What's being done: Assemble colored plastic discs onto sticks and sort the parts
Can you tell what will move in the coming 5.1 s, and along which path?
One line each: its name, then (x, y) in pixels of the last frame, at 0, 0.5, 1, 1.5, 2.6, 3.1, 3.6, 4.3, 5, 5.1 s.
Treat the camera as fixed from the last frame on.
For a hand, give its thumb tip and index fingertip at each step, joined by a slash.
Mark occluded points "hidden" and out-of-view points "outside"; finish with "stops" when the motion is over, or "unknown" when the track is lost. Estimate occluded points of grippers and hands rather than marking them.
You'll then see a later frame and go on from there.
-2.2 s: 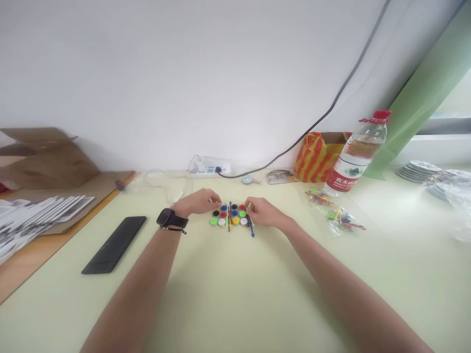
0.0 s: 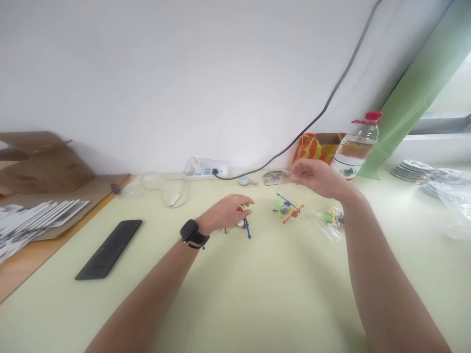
clear plastic bag: (290, 194) (302, 167) hidden hidden hidden hidden hidden hidden hidden hidden
green plastic disc: (278, 207) (270, 204) (270, 204) (281, 207) (257, 207) stops
white plastic disc: hidden hidden hidden hidden hidden hidden (273, 190) (264, 193) (263, 208) (264, 208)
white plastic stick: hidden hidden hidden hidden hidden hidden (277, 188) (270, 188) (283, 205) (283, 205)
red plastic disc: (294, 213) (300, 221) stops
red plastic stick: (294, 214) (300, 221) stops
left hand: (252, 211)/(255, 206) (251, 208)/(255, 203) (251, 208)/(250, 211) (245, 199)/(246, 202) (259, 212)/(259, 209) (254, 222)/(258, 210) (267, 196)/(267, 187) (268, 198)/(268, 193) (260, 213)/(263, 211) (256, 212)/(260, 209)
right hand: (292, 181)/(294, 179) (318, 162)/(311, 161) (277, 169)/(270, 167) (283, 209)/(281, 208) (284, 202)/(281, 201) (296, 208)/(294, 204) (274, 191)/(274, 190) (267, 196)/(265, 194) (288, 200)/(287, 196) (291, 201)/(288, 198)

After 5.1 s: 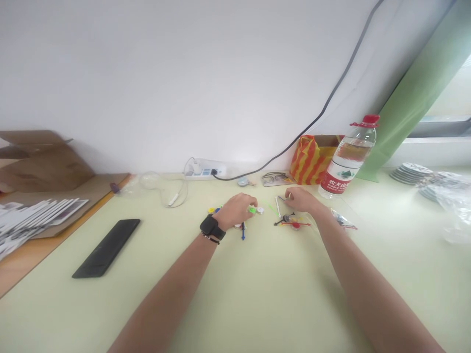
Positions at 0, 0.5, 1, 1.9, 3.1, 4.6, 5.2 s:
blue plastic disc: (288, 197) (279, 182) (259, 189) (262, 205) (255, 214) stops
blue plastic stick: (283, 198) (279, 183) (260, 187) (277, 187) (273, 210) stops
black plastic disc: (286, 218) (286, 218) (286, 218) (286, 218) (286, 218) (265, 196) (262, 215)
black plastic stick: (283, 220) (283, 220) (283, 220) (283, 220) (282, 221) (267, 192) (278, 211)
left hand: (254, 214)/(258, 210) (259, 203)/(262, 196) (261, 193)/(264, 190) (267, 210)/(264, 209) (259, 218)/(266, 214) (268, 206)/(268, 205) (265, 220)/(266, 217)
right hand: (289, 203)/(287, 199) (277, 187)/(276, 185) (259, 190)/(262, 191) (276, 194)/(271, 193) (288, 216)/(284, 214) (270, 198)/(268, 199) (295, 218)/(297, 212)

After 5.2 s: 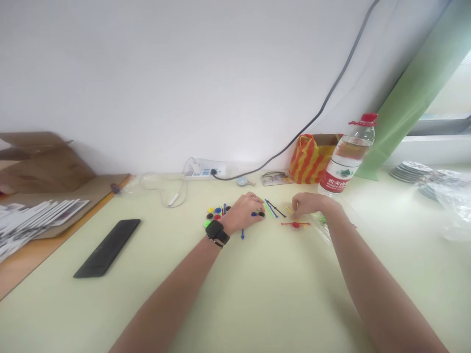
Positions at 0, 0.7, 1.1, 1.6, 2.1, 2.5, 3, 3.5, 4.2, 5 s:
blue plastic stick: (272, 209) (272, 209) (272, 209) (272, 209) (272, 209) (272, 209) (272, 209) (272, 209) (269, 207) (262, 210)
yellow plastic disc: (296, 210) (264, 193) (261, 222) (259, 231) (258, 232) hidden hidden hidden hidden hidden
yellow plastic stick: (293, 213) (263, 189) (261, 221) (281, 205) (278, 208) (278, 208) (278, 208) (278, 208) (276, 209) hidden
red plastic disc: (296, 225) (296, 225) (296, 225) (296, 225) (296, 226) (287, 222) (267, 225) (263, 230) (263, 235) (260, 225)
red plastic stick: (296, 225) (296, 225) (296, 225) (296, 225) (296, 234) (293, 234) (265, 233) (265, 230) (277, 215) (268, 228)
left hand: (264, 219)/(265, 216) (265, 201)/(269, 190) (259, 227)/(264, 224) (259, 234)/(257, 235) (259, 232)/(258, 236) (261, 232)/(267, 222) (262, 232)/(266, 222) (263, 235)/(263, 234) (266, 238)/(266, 240) (258, 236)/(262, 222)
right hand: (294, 217)/(296, 211) (261, 201)/(268, 196) (262, 223)/(261, 219) (283, 205)/(275, 201) (293, 217)/(293, 219) (284, 223)/(287, 223) (270, 226)/(268, 224) (263, 231)/(260, 230) (278, 216)/(271, 209) (267, 224)/(261, 223)

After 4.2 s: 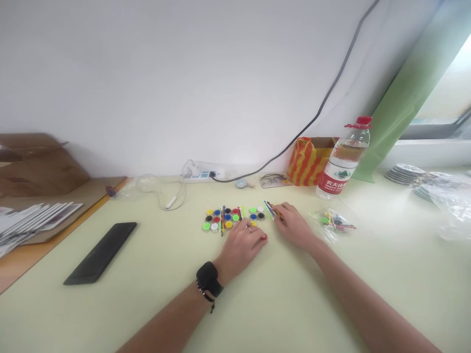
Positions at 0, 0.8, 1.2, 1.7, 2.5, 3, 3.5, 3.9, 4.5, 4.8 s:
white plastic disc: (261, 209) (256, 210) (251, 211) stops
blue plastic stick: (269, 209) (262, 211) (260, 212) (258, 213) hidden hidden hidden hidden hidden hidden
red plastic disc: (263, 236) (260, 225) (254, 228) stops
red plastic stick: (278, 214) (269, 226) (266, 227) (264, 225) hidden hidden hidden hidden hidden hidden
left hand: (266, 240)/(266, 242) (258, 238)/(262, 224) (250, 230)/(253, 220) (239, 224)/(239, 206) (244, 231)/(246, 211) (247, 231)/(250, 210) (249, 230)/(250, 213) (245, 227)/(252, 218) (238, 218)/(241, 207) (226, 213)/(227, 204)
right hand: (278, 218)/(271, 211) (267, 226)/(261, 225) (261, 230)/(254, 227) (260, 228)/(262, 232) (257, 233)/(251, 222) (252, 233)/(248, 214) (256, 226)/(251, 213) (258, 227)/(251, 219) (260, 223)/(255, 215) (259, 225)/(255, 216)

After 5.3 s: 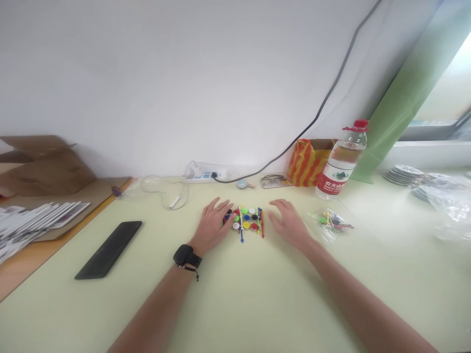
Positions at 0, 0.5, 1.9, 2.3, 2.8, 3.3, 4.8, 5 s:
clear plastic bag: (331, 223) (320, 225) (296, 198) (295, 194) (299, 192) (306, 176) hidden hidden
blue plastic stick: hidden hidden (289, 193) (289, 186) (294, 188) (301, 203) stops
yellow disc on stick: hidden hidden (289, 206) (288, 200) (292, 203) (298, 218) stops
red disc on stick: hidden hidden (301, 201) (301, 194) (303, 197) (310, 214) stops
left hand: (234, 216)/(236, 206) (243, 214)/(247, 208) (272, 204)/(273, 195) (283, 210)/(281, 188) (291, 220)/(289, 209) (291, 220)/(288, 208) (229, 170)/(228, 172) (243, 183)/(242, 183)
right hand: (273, 212)/(270, 206) (320, 212)/(328, 218) (296, 192)/(299, 196) (297, 183)/(298, 184) (304, 178)/(303, 177) (313, 168)/(315, 168) (275, 178)/(275, 178) (285, 208)/(281, 206)

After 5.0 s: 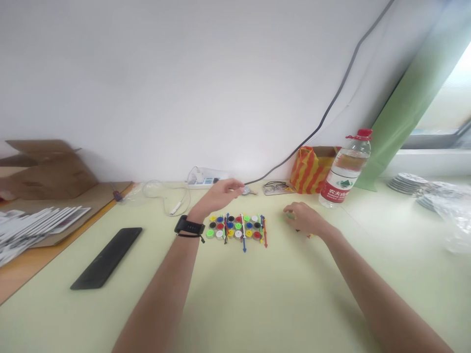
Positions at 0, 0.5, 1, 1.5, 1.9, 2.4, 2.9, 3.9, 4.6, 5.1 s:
green plastic disc: (290, 215) (288, 214) (285, 213) (282, 211) (279, 207) (280, 211) (278, 226) hidden hidden hidden
green plastic stick: (291, 216) (293, 206) (297, 195) (282, 211) (281, 205) (282, 209) (284, 213) (287, 223) stops
blue plastic disc: (306, 211) (306, 211) (306, 211) (306, 211) (306, 211) (306, 211) (302, 208) (294, 202) (283, 210) (283, 226)
blue plastic stick: (309, 214) (309, 214) (309, 214) (309, 214) (309, 214) (309, 214) (303, 209) (295, 203) (283, 212) (289, 216)
left hand: (247, 190)/(246, 190) (262, 212)/(262, 210) (262, 225)/(263, 219) (274, 215)/(274, 208) (282, 213)/(283, 205) (280, 216)/(282, 213) (279, 229)/(282, 227) (281, 210)/(282, 202) (285, 214)/(288, 211) (284, 228)/(285, 230)
right hand: (289, 215)/(285, 214) (298, 207)/(291, 205) (301, 201)/(292, 200) (278, 212)/(281, 211) (282, 207)/(281, 209) (280, 216)/(281, 216) (289, 217)/(285, 211) (296, 202)/(297, 202) (285, 213)/(284, 212) (295, 213)/(291, 210)

